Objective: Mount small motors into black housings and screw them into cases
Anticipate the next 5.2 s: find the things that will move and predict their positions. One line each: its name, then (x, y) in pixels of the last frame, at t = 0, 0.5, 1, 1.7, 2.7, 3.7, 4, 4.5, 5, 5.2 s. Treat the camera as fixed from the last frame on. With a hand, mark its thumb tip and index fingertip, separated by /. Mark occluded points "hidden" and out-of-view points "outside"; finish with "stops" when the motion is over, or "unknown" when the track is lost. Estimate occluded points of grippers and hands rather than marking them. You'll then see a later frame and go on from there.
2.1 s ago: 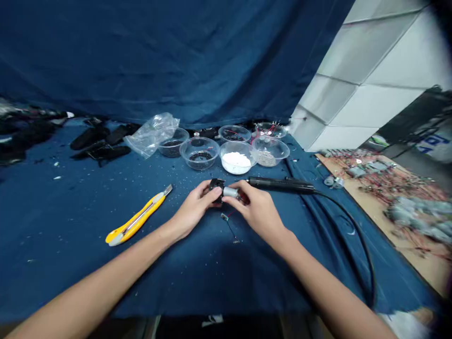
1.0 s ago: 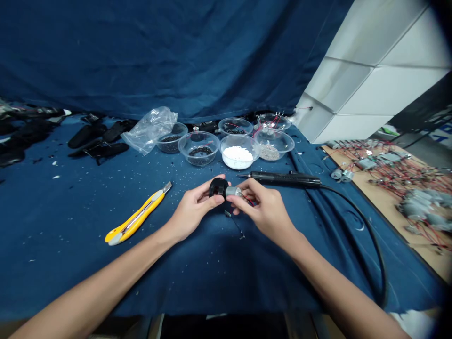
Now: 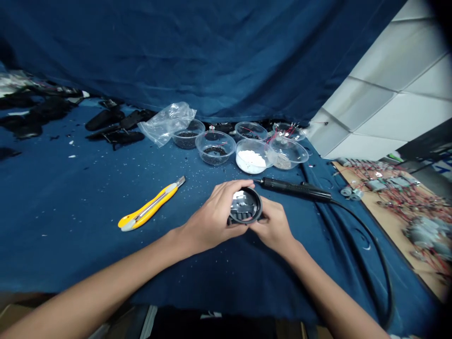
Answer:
black round housing with small wired motor: (244, 205) (249, 220) (251, 225) (246, 216) (250, 229) (246, 194) (243, 192) (238, 189) stops
left hand: (249, 223)/(254, 184) (246, 244)/(259, 198) (249, 252)/(266, 204) (255, 234)/(255, 194) (254, 261)/(266, 210) (250, 225)/(246, 184) (248, 215)/(243, 182) (240, 206)/(237, 182) (243, 201)/(234, 178) (245, 204)/(239, 177)
right hand: (240, 213)/(239, 209) (242, 230)/(254, 235) (242, 234)/(257, 239) (240, 222)/(236, 207) (242, 235)/(254, 240) (244, 207)/(245, 215) (248, 200)/(244, 216) (243, 208)/(236, 212) (247, 205)/(253, 179) (248, 206)/(252, 183)

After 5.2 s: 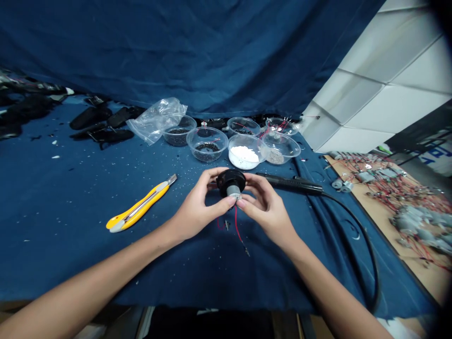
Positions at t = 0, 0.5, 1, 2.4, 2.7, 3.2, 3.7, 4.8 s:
black round housing with small wired motor: (232, 184) (234, 188) (235, 190) (233, 192) (227, 186) (232, 189) (246, 206) (239, 207)
black corded electric screwdriver: (288, 185) (288, 185) (288, 185) (288, 185) (288, 185) (288, 185) (288, 185) (295, 176)
left hand: (235, 199)/(229, 172) (238, 204)/(234, 180) (234, 208)/(240, 184) (238, 210)/(233, 186) (237, 201)/(230, 183) (242, 201)/(236, 187) (264, 281)/(257, 274) (212, 149)/(214, 152)
right hand: (238, 201)/(242, 178) (240, 205)/(244, 183) (233, 208)/(229, 199) (230, 202)/(230, 207) (242, 194)/(243, 178) (243, 200)/(240, 183) (256, 204)/(249, 202) (293, 170)/(288, 173)

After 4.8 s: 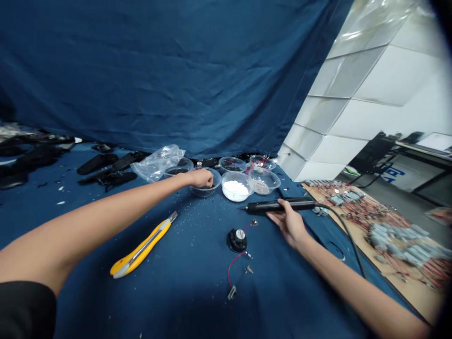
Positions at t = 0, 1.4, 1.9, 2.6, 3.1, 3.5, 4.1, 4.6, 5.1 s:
black corded electric screwdriver: (280, 205) (272, 209) stops
left hand: (209, 186)/(210, 188) (231, 204)/(229, 202) (230, 202)/(228, 202) (214, 211)/(218, 209) (217, 208)/(220, 207) (228, 204)/(225, 205) (230, 205)/(228, 206) stops

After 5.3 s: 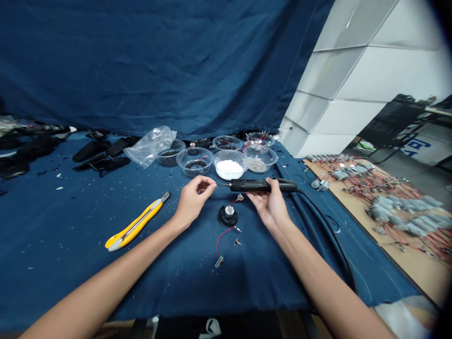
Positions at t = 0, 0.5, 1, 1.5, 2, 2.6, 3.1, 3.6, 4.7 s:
black round housing with small wired motor: (228, 216) (228, 216) (228, 216) (228, 216) (228, 216) (228, 216) (228, 216) (231, 215) (231, 202)
black corded electric screwdriver: (263, 186) (265, 187) (261, 189) (260, 187) (261, 187) (263, 187) (263, 188) (277, 182) (324, 184)
left hand: (215, 185)/(214, 186) (213, 183)/(211, 184) (218, 185)/(214, 185) (217, 184)/(215, 184) (219, 184)/(215, 185) (216, 189)/(215, 190) (219, 188)/(219, 183) (233, 226)/(238, 218) (225, 200)/(231, 189)
right hand: (267, 179)/(263, 183) (268, 181)/(264, 183) (264, 182)/(260, 184) (264, 182)/(258, 184) (265, 181)/(261, 184) (265, 180)/(261, 183) (266, 182)/(262, 184) (282, 177)/(276, 179) (338, 175)/(329, 173)

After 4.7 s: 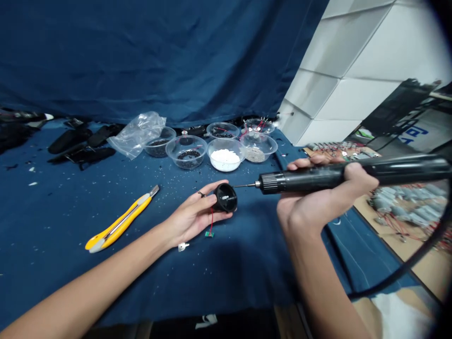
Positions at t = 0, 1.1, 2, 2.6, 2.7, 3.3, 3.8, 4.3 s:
black round housing with small wired motor: (225, 198) (231, 209) (230, 207) (223, 220) stops
black corded electric screwdriver: (335, 176) (313, 187) (325, 193) (345, 178) (339, 179) (314, 181) (293, 184) (286, 185)
left hand: (218, 196)/(226, 182) (227, 207)/(234, 195) (223, 202)/(230, 192) (204, 189)/(207, 183) (198, 184)/(201, 176) (209, 183)/(207, 184) (234, 204)/(236, 204) (229, 206)/(233, 206)
right hand: (354, 166)/(342, 164) (366, 170)/(320, 165) (386, 172)/(344, 166) (384, 167)/(351, 168) (377, 166)/(344, 168) (340, 163)/(319, 170) (314, 165)/(299, 173) (304, 165)/(291, 174)

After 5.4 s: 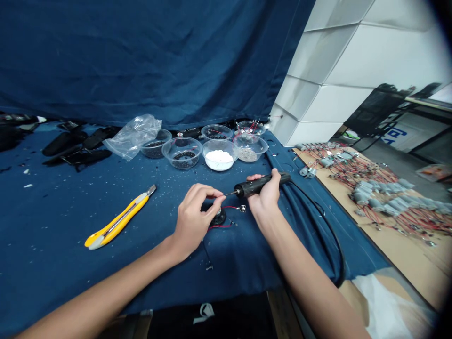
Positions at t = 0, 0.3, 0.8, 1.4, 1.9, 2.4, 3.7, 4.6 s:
black round housing with small wired motor: (218, 216) (218, 216) (219, 214) (217, 220) (216, 219) (221, 204) (221, 202) (211, 200)
black corded electric screwdriver: (263, 185) (264, 185) (277, 181) (277, 182) (277, 182) (291, 179) (307, 184) (301, 172)
left hand: (221, 197)/(221, 198) (225, 203)/(226, 193) (223, 230)/(235, 217) (222, 236)/(218, 223) (206, 230)/(230, 221) (220, 210)/(226, 193) (217, 204)/(221, 188) (215, 211)/(220, 192)
right hand: (274, 168)/(267, 176) (275, 169)/(268, 176) (290, 167)/(283, 173) (291, 167)/(283, 173) (290, 167)/(283, 173) (313, 162)/(301, 169) (331, 174)/(315, 165) (320, 160)/(305, 165)

